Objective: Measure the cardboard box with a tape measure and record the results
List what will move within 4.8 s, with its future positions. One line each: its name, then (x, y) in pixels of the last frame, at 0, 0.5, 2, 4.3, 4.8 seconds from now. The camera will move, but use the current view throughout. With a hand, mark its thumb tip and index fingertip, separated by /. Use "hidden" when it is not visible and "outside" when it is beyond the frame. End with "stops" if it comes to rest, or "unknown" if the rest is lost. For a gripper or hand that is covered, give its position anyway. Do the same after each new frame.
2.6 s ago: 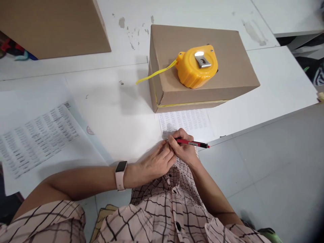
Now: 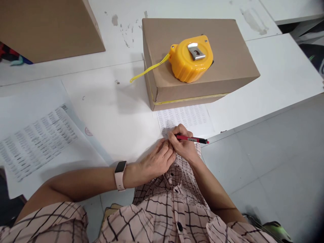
yellow tape measure: (191, 59) (191, 59) (191, 59) (99, 39) (101, 53)
red and black pen: (189, 138) (189, 138) (204, 141) (284, 116) (284, 116)
left hand: (170, 158)/(176, 148) (170, 158)/(175, 148) (170, 158)/(176, 147) outside/(118, 27) (118, 25)/(124, 31)
right hand: (169, 133)/(176, 139) (170, 133)/(177, 138) (186, 128)/(188, 130) (243, 34)/(238, 44) (252, 31)/(251, 51)

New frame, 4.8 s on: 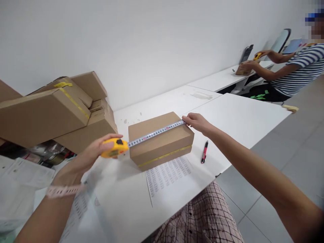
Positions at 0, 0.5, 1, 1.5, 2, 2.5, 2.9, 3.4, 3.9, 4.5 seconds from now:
yellow tape measure: (114, 147) (174, 177) (174, 186) (128, 178) (136, 168) (179, 191) (181, 194) (181, 194) (178, 196) (155, 216)
cardboard box with yellow tape: (160, 140) (160, 140) (160, 140) (160, 141) (153, 130) (152, 131) (152, 131) (152, 131) (153, 130) (157, 145)
left hand: (117, 144)/(123, 138) (172, 166)/(181, 162) (177, 182)/(176, 169) (132, 177)/(129, 167) (145, 167)/(139, 152) (187, 190)/(182, 177) (190, 198)/(184, 180) (191, 198)/(184, 179) (190, 201)/(182, 179) (165, 227)/(154, 199)
right hand: (182, 116)/(188, 122) (152, 114)/(156, 118) (155, 106)/(156, 112) (182, 126)/(181, 119) (164, 105)/(163, 111) (160, 104)/(163, 114) (157, 106)/(162, 114) (158, 107)/(163, 113) (158, 107)/(164, 113) (164, 129)/(169, 126)

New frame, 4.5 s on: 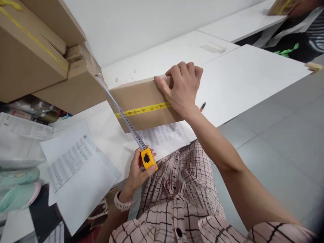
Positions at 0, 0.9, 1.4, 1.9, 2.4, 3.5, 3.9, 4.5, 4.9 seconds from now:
yellow tape measure: (148, 159) (161, 168) (125, 95) (153, 79) (150, 81) stops
cardboard box with yellow tape: (151, 105) (163, 86) stops
red and black pen: (202, 107) (202, 107) (202, 107) (201, 111) (214, 109) (172, 138) stops
printed white record sheet: (163, 136) (163, 136) (160, 137) (174, 127) (174, 128) (171, 127) stops
left hand: (155, 165)/(147, 149) (168, 182)/(159, 148) (140, 109)/(124, 82) (158, 87)/(155, 67) (163, 150)/(166, 131) (162, 147)/(164, 131) (160, 145)/(163, 130) stops
right hand: (157, 77)/(164, 79) (187, 132)/(182, 139) (162, 150)/(158, 139) (196, 108)/(202, 108) (209, 114)/(207, 109) (160, 137)/(167, 141) stops

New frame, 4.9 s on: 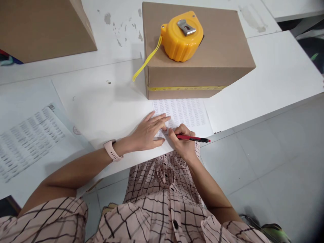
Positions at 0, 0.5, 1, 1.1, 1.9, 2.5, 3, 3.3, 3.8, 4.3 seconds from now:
yellow tape measure: (182, 36) (182, 36) (182, 36) (182, 36) (182, 36) (182, 36) (177, 37) (175, 35) (180, 34) (101, 25)
red and black pen: (190, 138) (191, 138) (192, 138) (191, 138) (193, 139) (228, 129) (265, 112) stops
left hand: (163, 138)/(173, 120) (163, 138)/(173, 119) (164, 138)/(173, 120) (164, 138)/(173, 120) (163, 138)/(173, 119) (163, 138)/(172, 120) (189, 62)/(193, 11) (211, 36)/outside outside outside/(109, 16)
right hand: (170, 129)/(177, 138) (171, 128)/(179, 138) (172, 129)/(178, 138) (171, 129)/(178, 138) (172, 129)/(179, 138) (212, 113)/(215, 115) (228, 101)/(224, 91) (250, 95)/(246, 86) outside (236, 27)/(235, 39)

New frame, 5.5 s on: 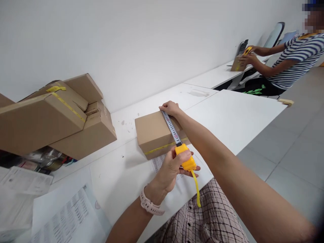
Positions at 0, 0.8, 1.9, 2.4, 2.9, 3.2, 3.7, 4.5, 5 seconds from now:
yellow tape measure: (185, 158) (136, 164) (172, 164) (178, 165) (183, 167) (152, 174) (128, 155) (140, 180) (165, 190)
cardboard box with yellow tape: (159, 133) (159, 133) (162, 134) (162, 133) (162, 135) (167, 133) (157, 122) (156, 130) (156, 130)
left hand: (192, 152)/(188, 150) (144, 162)/(136, 156) (179, 159)/(180, 155) (187, 154)/(186, 155) (191, 157)/(189, 156) (163, 180)/(155, 155) (136, 156)/(128, 147) (148, 192)/(143, 165) (172, 209)/(165, 167)
right hand: (158, 108)/(164, 111) (198, 109)/(194, 117) (178, 115)/(169, 109) (166, 113)/(156, 109) (165, 112)/(157, 112) (180, 94)/(176, 89) (180, 115)/(178, 116) (189, 122)/(186, 118) (201, 156)/(192, 165)

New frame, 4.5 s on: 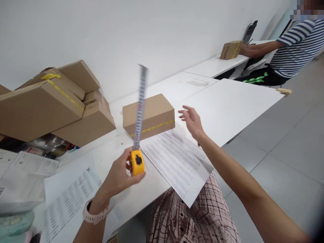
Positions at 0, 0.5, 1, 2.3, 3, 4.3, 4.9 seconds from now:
yellow tape measure: (137, 163) (159, 170) (135, 112) (135, 104) (143, 122) stops
cardboard box with yellow tape: (149, 117) (149, 117) (149, 117) (149, 110) (159, 121) stops
red and black pen: (198, 144) (198, 144) (198, 144) (198, 144) (198, 144) (187, 158) (195, 169)
printed white record sheet: (177, 164) (177, 164) (175, 162) (168, 151) (175, 156) stops
left hand: (143, 171)/(139, 149) (164, 184)/(159, 150) (141, 117)/(134, 105) (126, 120)/(131, 120) (142, 141)/(139, 131) (169, 197)/(174, 181) (177, 205)/(181, 187)
right hand: (184, 111)/(182, 106) (190, 139)/(183, 148) (172, 153)/(169, 144) (172, 123)/(172, 122) (189, 119)/(180, 116) (174, 152)/(170, 155) (173, 166)/(181, 172)

